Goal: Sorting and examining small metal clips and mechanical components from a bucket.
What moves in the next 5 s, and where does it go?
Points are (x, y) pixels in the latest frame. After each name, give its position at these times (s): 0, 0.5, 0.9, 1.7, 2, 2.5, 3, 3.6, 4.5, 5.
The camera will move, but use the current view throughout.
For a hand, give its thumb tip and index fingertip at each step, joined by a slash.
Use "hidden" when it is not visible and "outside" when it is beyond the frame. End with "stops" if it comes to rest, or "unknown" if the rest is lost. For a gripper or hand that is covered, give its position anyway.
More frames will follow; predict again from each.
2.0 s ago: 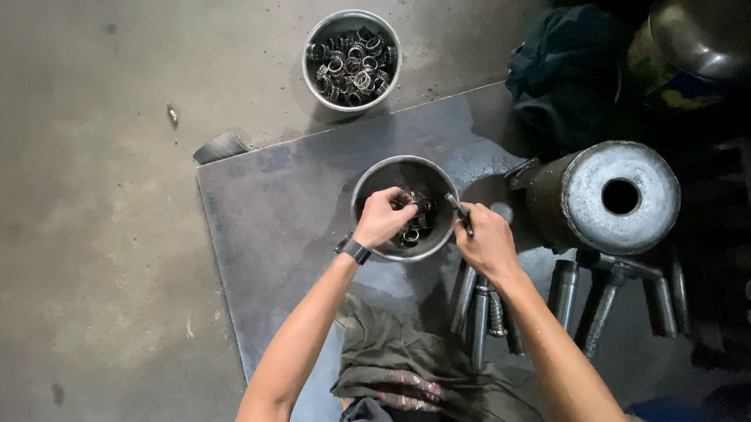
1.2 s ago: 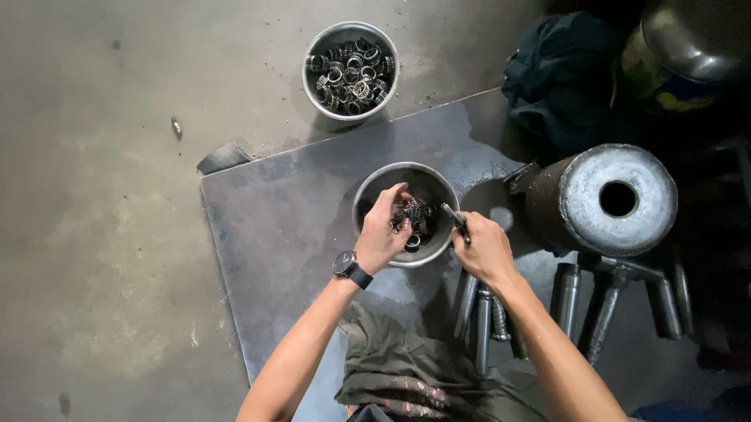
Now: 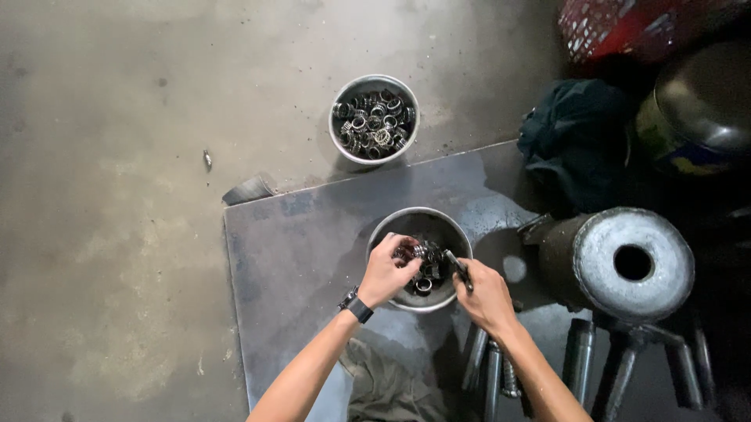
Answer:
metal pliers: (460, 270) (460, 271) (462, 268) (452, 270) (446, 271) (448, 278) (444, 269) (450, 271) stops
slotted metal bearing ring: (414, 252) (349, 135) hidden hidden hidden hidden hidden hidden hidden hidden
left hand: (418, 261)/(416, 245) (359, 141)/(353, 122) (385, 232)/(385, 223) (417, 260)/(411, 245) (426, 268)/(424, 245) (416, 255)/(426, 250) (419, 252)/(427, 249) (423, 252)/(430, 247) stops
right hand: (456, 276)/(456, 261) (455, 277)/(455, 262) (457, 274)/(458, 261) (451, 282)/(448, 264) (447, 286)/(441, 264) (445, 288)/(440, 277) (457, 285)/(459, 278) (451, 286)/(447, 274) stops

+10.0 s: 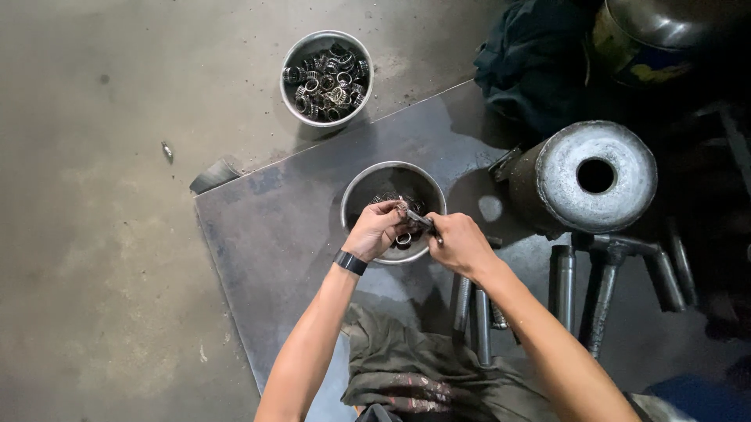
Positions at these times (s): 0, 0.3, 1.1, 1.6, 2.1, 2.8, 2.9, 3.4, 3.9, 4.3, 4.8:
metal pliers: (426, 223) (423, 221) (425, 222) (424, 221) (424, 220) (440, 211) (440, 210) (440, 214) (436, 215) (437, 217) (438, 222)
slotted metal bearing ring: (402, 210) (401, 207) (402, 209) (401, 211) (400, 209) (392, 214) (392, 210) (391, 208) (381, 208) (341, 149) (305, 97)
left hand: (399, 210)/(405, 206) (396, 207)/(403, 203) (398, 207)/(406, 201) (398, 207)/(405, 202) (397, 207)/(402, 203) (396, 226)/(391, 223) (395, 210)/(396, 202) (383, 199)/(401, 202) (385, 213)/(387, 212) (360, 151)/(349, 146) (306, 94)/(306, 91)
right hand: (428, 235)/(427, 227) (431, 235)/(434, 228) (429, 236)/(425, 228) (431, 236)/(433, 227) (435, 234)/(436, 227) (443, 224)/(442, 206) (442, 222)/(441, 207) (443, 224)/(440, 213) (439, 227)/(435, 213) stops

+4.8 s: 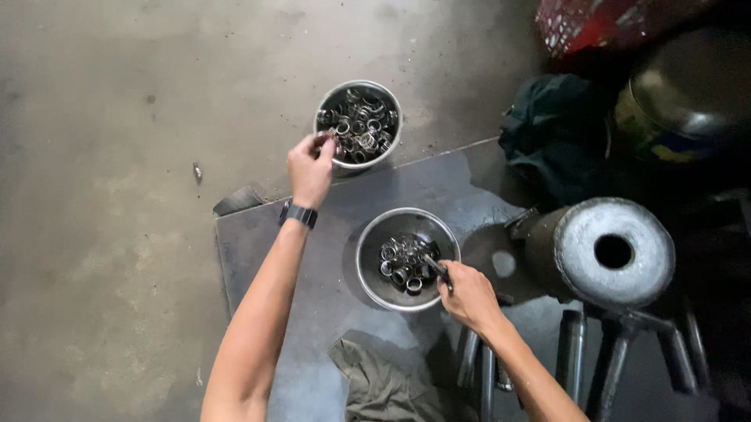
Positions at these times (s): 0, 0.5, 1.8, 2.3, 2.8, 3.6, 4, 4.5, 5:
metal pliers: (441, 271) (454, 260) (437, 267) stops
left hand: (330, 138)/(331, 135) (400, 258)/(400, 246) (406, 246)/(417, 241) (406, 248)/(419, 243) (410, 249)/(419, 244) (409, 247)/(417, 247) (407, 246)/(415, 244) (411, 247)/(416, 244) (413, 249)/(419, 244)
right hand: (440, 280)/(440, 266) (450, 268)/(449, 262) (436, 281)/(432, 268) (433, 278)/(434, 272) (435, 281)/(430, 266) (437, 281)/(438, 271) (441, 280)/(442, 269) stops

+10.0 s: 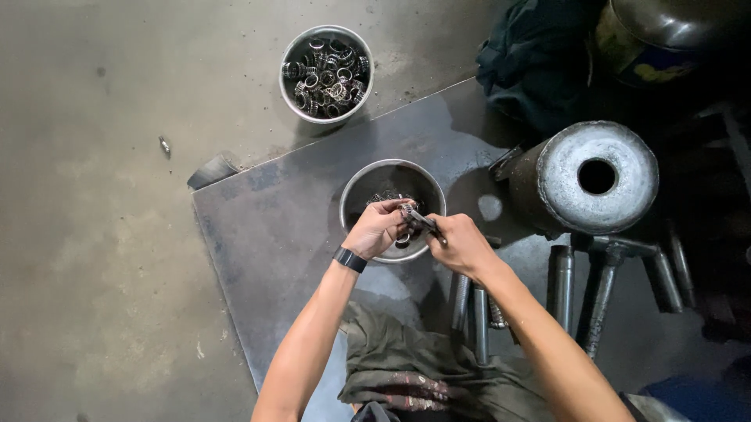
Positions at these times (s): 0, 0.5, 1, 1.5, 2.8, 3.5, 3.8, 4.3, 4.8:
metal pliers: (427, 224) (429, 225) (427, 225) (428, 223) (426, 223) (443, 212) (443, 210) (446, 213) (445, 218)
slotted metal bearing ring: (406, 211) (405, 211) (404, 212) (407, 210) (404, 212) (392, 212) (394, 211) (394, 202) (388, 199)
left hand: (402, 209)/(409, 202) (401, 209)/(409, 203) (401, 211)/(409, 205) (402, 209)/(408, 203) (401, 211)/(408, 205) (398, 219)/(396, 198) (398, 228)/(401, 208) (383, 200)/(399, 188) (385, 213)/(387, 182)
right hand: (428, 238)/(423, 228) (429, 238)/(425, 231) (428, 237)/(428, 233) (431, 235)/(433, 231) (430, 236)/(428, 227) (445, 225)/(442, 207) (442, 221)/(440, 203) (442, 223)/(441, 208) (440, 227)/(440, 210)

